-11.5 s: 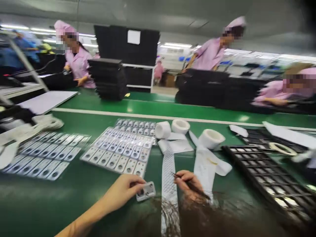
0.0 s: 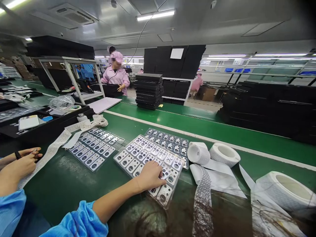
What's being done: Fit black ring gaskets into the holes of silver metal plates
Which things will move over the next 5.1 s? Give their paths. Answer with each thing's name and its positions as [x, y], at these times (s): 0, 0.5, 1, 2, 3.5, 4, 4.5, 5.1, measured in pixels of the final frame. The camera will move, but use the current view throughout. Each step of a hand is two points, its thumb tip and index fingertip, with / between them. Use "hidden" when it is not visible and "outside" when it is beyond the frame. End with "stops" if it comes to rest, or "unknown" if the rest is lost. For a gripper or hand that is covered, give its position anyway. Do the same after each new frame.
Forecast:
silver metal plate: [164, 173] [168, 222] [165, 229] outside outside outside outside outside
left hand: [162, 176]/[159, 177] [159, 204]/[163, 211] unknown

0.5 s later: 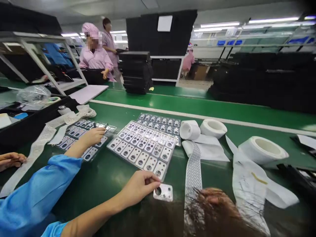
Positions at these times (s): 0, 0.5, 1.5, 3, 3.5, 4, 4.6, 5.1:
black tweezers: hidden [224, 212] [227, 214] [215, 204] [198, 207] [198, 221] hidden hidden
silver metal plate: [163, 192] [161, 198] [155, 211] [168, 216] [167, 212] [172, 216] stops

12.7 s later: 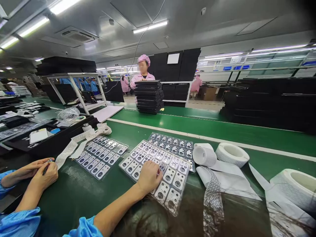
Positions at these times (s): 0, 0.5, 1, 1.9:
silver metal plate: [161, 170] outside outside outside
left hand: [160, 168]/[157, 172] [168, 223]/[165, 231] outside outside

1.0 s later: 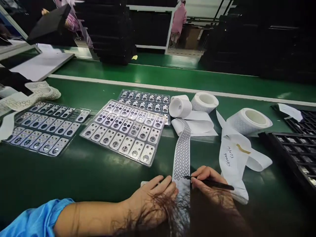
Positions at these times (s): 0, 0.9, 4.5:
silver metal plate: [145, 184] [145, 184] [154, 188]
left hand: [170, 204]/[174, 190] [173, 196]/[179, 184] [151, 217]/[160, 201]
right hand: [192, 176]/[199, 181] [187, 179]/[196, 188] unknown

